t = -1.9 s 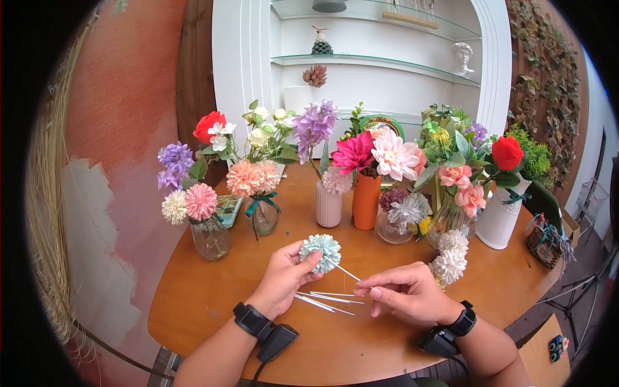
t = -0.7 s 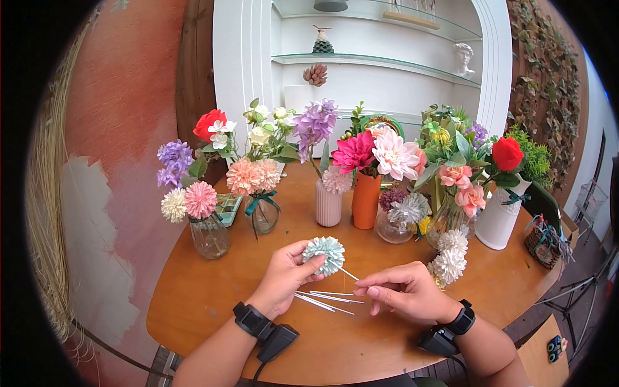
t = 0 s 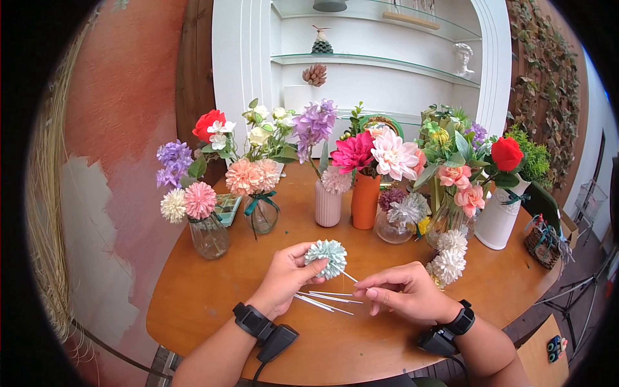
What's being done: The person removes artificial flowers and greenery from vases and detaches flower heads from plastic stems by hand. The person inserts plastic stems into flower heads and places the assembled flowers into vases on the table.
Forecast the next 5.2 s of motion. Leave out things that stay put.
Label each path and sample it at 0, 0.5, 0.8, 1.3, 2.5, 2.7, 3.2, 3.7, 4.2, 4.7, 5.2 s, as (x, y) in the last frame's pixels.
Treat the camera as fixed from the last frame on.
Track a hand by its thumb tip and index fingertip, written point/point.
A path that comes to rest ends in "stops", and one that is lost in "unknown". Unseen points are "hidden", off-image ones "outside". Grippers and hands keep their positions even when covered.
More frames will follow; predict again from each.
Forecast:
light blue pompom flower with stem: (326, 259) (329, 262) (330, 261) (315, 249) (184, 175) (179, 176) (183, 163) (199, 181) (204, 190) (208, 200) (208, 200)
left hand: (326, 259)/(328, 247) (329, 262)/(332, 249) (330, 262)/(333, 249) (317, 252)/(319, 237) (181, 193)/(193, 169) (172, 192)/(186, 170) (179, 178)/(184, 155) (194, 189)/(199, 173) (235, 193)/(225, 198) (321, 311)/(318, 296) (327, 308)/(317, 302)
right hand: (369, 291)/(357, 286) (369, 291)/(358, 286) (368, 293)/(355, 287) (371, 282)/(360, 278) (377, 279)/(368, 276) (377, 280)/(368, 277) (377, 281)/(367, 278) (375, 281)/(366, 280) (375, 283)/(366, 281) (379, 297)/(379, 283) (449, 242)/(458, 229)

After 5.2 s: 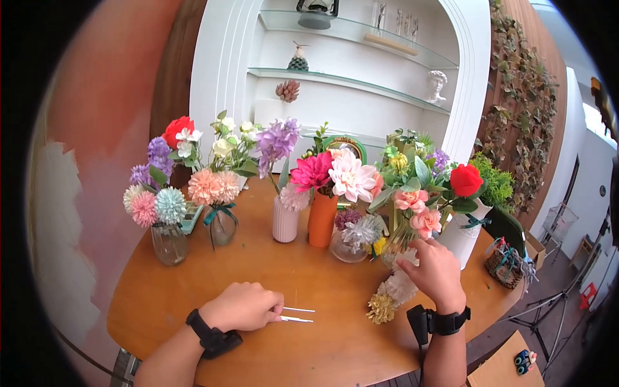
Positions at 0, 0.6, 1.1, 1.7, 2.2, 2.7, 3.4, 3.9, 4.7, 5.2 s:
cream-white pompom flower: (406, 259) (360, 260) (290, 267) (266, 256) (273, 261) stops
thin white plastic stem: hidden hidden hidden (302, 286) (309, 272) (298, 288) stops
left hand: (280, 321)/(270, 314) (288, 315)/(289, 298) (281, 273)/(285, 252) (265, 261)/(264, 245) (271, 266)/(271, 253) (271, 268)/(271, 252) unknown
right hand: (403, 263)/(413, 250) (367, 255)/(372, 253) (315, 302)/(315, 293) (328, 292)/(328, 289) (322, 305)/(309, 299) (319, 309)/(304, 304) stops

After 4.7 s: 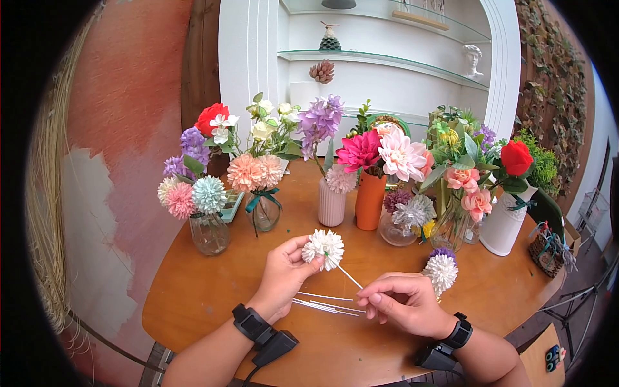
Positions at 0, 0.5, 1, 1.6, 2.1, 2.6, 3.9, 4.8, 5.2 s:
thin white plastic stem: (350, 277) (350, 277) (350, 277) (349, 276) (348, 277) (347, 275) (350, 276) (355, 272) (365, 271)
right hand: (372, 298)/(357, 293) (371, 297)/(356, 294) (371, 297)/(356, 292) (370, 297)/(354, 290) (369, 297)/(354, 290) (368, 295)/(352, 289) (369, 292)/(355, 289) (380, 290)/(362, 280) (383, 281)/(377, 273)

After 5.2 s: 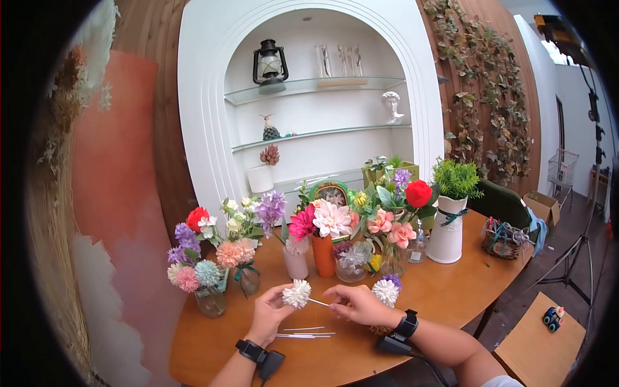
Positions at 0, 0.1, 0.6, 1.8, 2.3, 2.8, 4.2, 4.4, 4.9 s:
cream-white pompom flower: (297, 293) (301, 292) (361, 244) (279, 279) (279, 276) (279, 275) (317, 227) (318, 229) (311, 262)
thin white plastic stem: (320, 303) (324, 299) (375, 266) (296, 302) (294, 301) (295, 301) (311, 254) (315, 256) hidden
round glass vase with flowers: (352, 267) (352, 267) (352, 267) (347, 268) (348, 268) (323, 285) (312, 289) stops
left hand: (298, 305)/(294, 285) (299, 305)/(295, 285) (291, 299)/(290, 288) (289, 295)/(295, 297) stops
right hand: (334, 307)/(329, 303) (338, 303)/(336, 299) (380, 258)/(385, 257) (348, 268)/(345, 243) (344, 266)/(344, 244) (323, 281)/(320, 259) (322, 238)/(320, 221) (324, 240)/(323, 224) (313, 261)/(315, 252)

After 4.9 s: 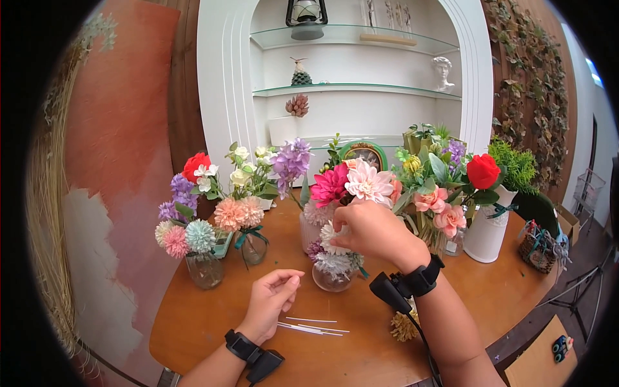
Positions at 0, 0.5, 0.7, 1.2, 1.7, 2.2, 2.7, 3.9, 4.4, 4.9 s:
white pompom flower: (411, 288) (411, 288) (411, 288) (411, 288) (411, 288) (411, 288) (411, 288) (334, 309) (325, 309) (324, 315)
thin white plastic stem: (311, 319) (311, 319) (311, 319) (320, 326) (316, 287) (316, 299) (343, 294) (332, 368) (328, 375) (336, 371)
left hand: (297, 278)/(302, 275) (310, 294)/(311, 290) (312, 319)/(308, 311) (312, 328)/(306, 322) (313, 294)/(311, 294) (314, 304)/(314, 298) (314, 296)/(315, 294) (331, 326)/(340, 308) (326, 308)/(328, 302) (325, 318)/(330, 302)
right hand: (338, 238)/(343, 226) (341, 241)/(345, 235) (345, 236)/(352, 231) (347, 239)/(353, 234) (337, 275)/(332, 265) (325, 301)/(315, 298) (345, 278)/(347, 276) outside outside outside

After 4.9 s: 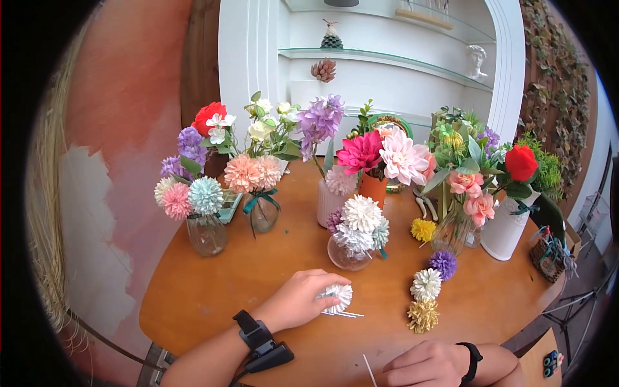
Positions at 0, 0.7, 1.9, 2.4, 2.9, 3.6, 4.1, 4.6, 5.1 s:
white pompom flower: (336, 296) (341, 273) (342, 267) stops
thin white plastic stem: (370, 372) (381, 320) (380, 284) (381, 283) (380, 284) (378, 285) (374, 285) (370, 285) (365, 284)
left hand: (340, 301)/(346, 282) (335, 283)/(344, 257) (334, 279)/(334, 254) stops
right hand: outside (394, 344)/(385, 343) (407, 291)/(379, 279) (404, 291)/(379, 277) (404, 293)/(378, 278) (400, 295)/(377, 279) unknown

